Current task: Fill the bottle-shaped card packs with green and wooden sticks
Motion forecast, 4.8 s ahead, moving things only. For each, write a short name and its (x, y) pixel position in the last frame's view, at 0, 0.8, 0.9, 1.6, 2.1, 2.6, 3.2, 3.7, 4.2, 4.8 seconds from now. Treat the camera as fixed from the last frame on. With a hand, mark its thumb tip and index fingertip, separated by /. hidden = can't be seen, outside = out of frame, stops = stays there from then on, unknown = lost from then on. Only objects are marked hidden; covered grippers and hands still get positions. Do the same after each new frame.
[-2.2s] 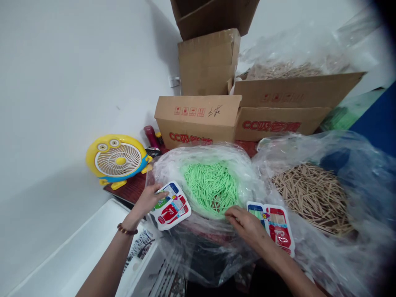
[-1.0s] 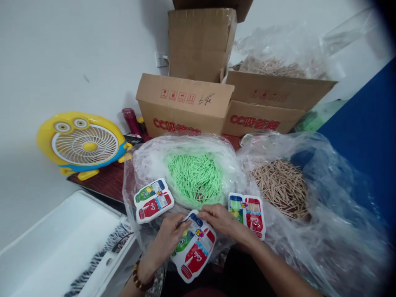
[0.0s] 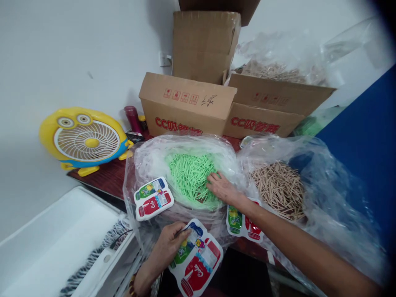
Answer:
bottle-shaped card pack: (197, 257) (198, 255) (199, 256) (198, 253) (205, 245) (214, 233) (212, 223) (204, 229) (216, 235) (212, 226)
bunch of green sticks: hidden (206, 178) (203, 187) (209, 180) (215, 188) (216, 182) (213, 184) (222, 184) (227, 192) (222, 188)
left hand: (190, 229)/(187, 240) (192, 228)/(189, 239) (193, 229)/(190, 239) (191, 226)/(188, 236) (195, 218)/(193, 227) (207, 208)/(204, 214) (205, 202)/(203, 208) (196, 203)/(190, 214) (206, 205)/(205, 213) (206, 203)/(200, 211)
right hand: (211, 187)/(210, 187) (205, 177)/(203, 175) (202, 183)/(201, 181) (208, 176)/(206, 175) (218, 179)/(216, 178) (219, 175)/(217, 175) (209, 184)/(206, 183) (222, 181)/(219, 181) (230, 186)/(227, 187) (218, 185)/(212, 188)

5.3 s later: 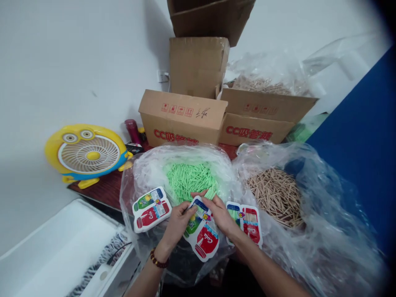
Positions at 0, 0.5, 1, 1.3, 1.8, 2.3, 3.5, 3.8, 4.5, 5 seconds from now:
bottle-shaped card pack: (202, 230) (195, 212) (197, 209) (200, 209) (212, 214) (227, 219) (249, 247) (247, 246) (242, 247) (242, 249)
bunch of green sticks: (209, 196) (194, 183) hidden hidden hidden hidden hidden hidden hidden hidden
left hand: (197, 207)/(197, 213) (188, 194)/(191, 197) (188, 193)/(190, 194) (195, 200)/(196, 197) (208, 207)/(208, 206) (223, 213)/(222, 208) (255, 234)/(251, 233) (254, 233)/(249, 234) (248, 234)/(244, 233) (249, 235)/(245, 234)
right hand: (204, 196)/(200, 194) (198, 179)/(192, 178) (200, 185)/(195, 185) (203, 192)/(205, 197) (216, 198)/(217, 201) (230, 203)/(231, 207) (280, 220)/(277, 212) (276, 218)/(275, 215) (285, 207)/(283, 213) (283, 205)/(278, 210)

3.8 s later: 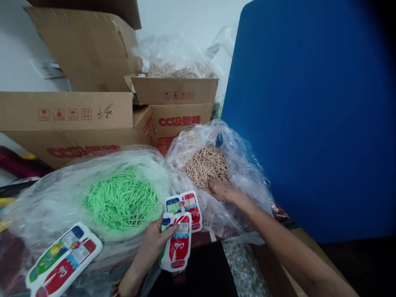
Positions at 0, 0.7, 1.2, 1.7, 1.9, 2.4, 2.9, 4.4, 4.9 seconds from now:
bottle-shaped card pack: (176, 242) (174, 245) (174, 247) (172, 247) (171, 248) (169, 248) (173, 248) (170, 238) (166, 235)
bunch of wooden sticks: hidden hidden (215, 186) (213, 188) (212, 189) (215, 184) (214, 188) (182, 205) hidden
left hand: (181, 225)/(181, 226) (177, 228)/(178, 228) (178, 229)/(178, 228) (174, 229)/(174, 229) (174, 230)/(174, 229) (172, 231)/(173, 231) (176, 230)/(178, 229) (177, 223)/(179, 220) (168, 222)/(168, 219)
right hand: (211, 193)/(211, 190) (214, 180)/(215, 186) (211, 180)/(211, 186) unknown

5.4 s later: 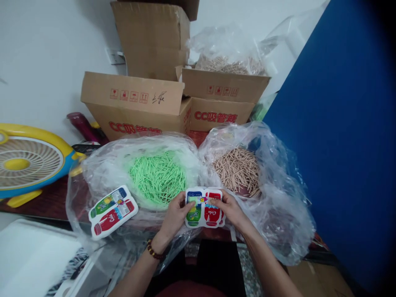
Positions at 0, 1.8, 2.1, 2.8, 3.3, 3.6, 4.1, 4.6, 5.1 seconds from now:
bottle-shaped card pack: (204, 208) (193, 211) stops
bottle-shaped card pack: (113, 211) hidden (109, 212) (104, 207) (100, 205) (98, 204) (99, 214) (117, 241) (121, 242)
bunch of green sticks: hidden hidden hidden (164, 173) (161, 187) (163, 184) (165, 185) (157, 190) (158, 190)
right hand: (211, 200)/(210, 194) (170, 177)/(170, 179) (171, 177)/(170, 178) (162, 172)/(163, 176) (159, 185)/(160, 187) (161, 186)/(161, 184) (162, 187)/(161, 186) (159, 193)/(154, 197) (158, 191)/(155, 193)

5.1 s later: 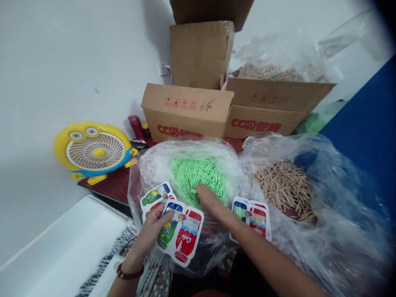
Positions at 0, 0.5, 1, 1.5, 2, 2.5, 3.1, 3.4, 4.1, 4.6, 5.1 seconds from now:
bottle-shaped card pack: (180, 233) (188, 238) (199, 237) (210, 244) (210, 244) (207, 234) (207, 211) (207, 205) (198, 201) (193, 198) (207, 203)
bunch of green sticks: (199, 191) (211, 188) (208, 189) (218, 190) (217, 191) (216, 194) hidden hidden hidden hidden hidden
left hand: (175, 212)/(177, 208) (184, 214)/(185, 213) (195, 212)/(194, 216) (206, 213)/(200, 223) (207, 212)/(201, 223) (205, 206)/(202, 215) (202, 190)/(203, 192) (200, 188)/(202, 189) (186, 189)/(187, 193) (183, 189)/(186, 190) (203, 199)/(203, 194)
right hand: (198, 192)/(196, 193) (208, 188)/(207, 189) (206, 190)/(205, 191) (218, 183)/(218, 182) (219, 184)/(218, 184) (215, 191)/(214, 190) (206, 183)/(200, 181) (206, 178)/(208, 182) (199, 171)/(199, 174) (201, 182)/(199, 181) (210, 191)/(211, 194)

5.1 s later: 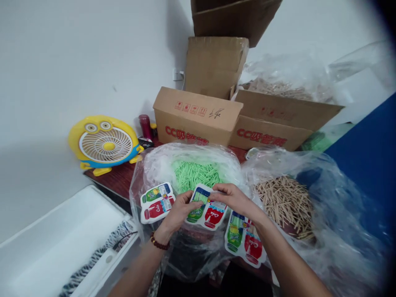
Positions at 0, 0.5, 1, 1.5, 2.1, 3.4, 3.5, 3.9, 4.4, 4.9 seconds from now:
bottle-shaped card pack: (207, 207) (218, 217) (221, 221) (219, 226) (222, 238) (246, 250) (254, 254) (260, 253) (247, 243) (249, 245)
left hand: (203, 203)/(204, 198) (215, 213)/(215, 204) (216, 215)/(215, 207) (214, 219)/(215, 209) (216, 228)/(217, 217) (252, 238)/(247, 236) (258, 242)/(253, 240) (264, 241)/(259, 241) (251, 233)/(247, 232) (253, 235)/(249, 233)
right hand: (211, 196)/(212, 199) (222, 199)/(220, 201) (224, 193)/(222, 198) (222, 200)/(219, 202) (224, 209)/(224, 210) (252, 230)/(255, 236) (259, 234)/(262, 241) (284, 211)/(284, 212) unknown

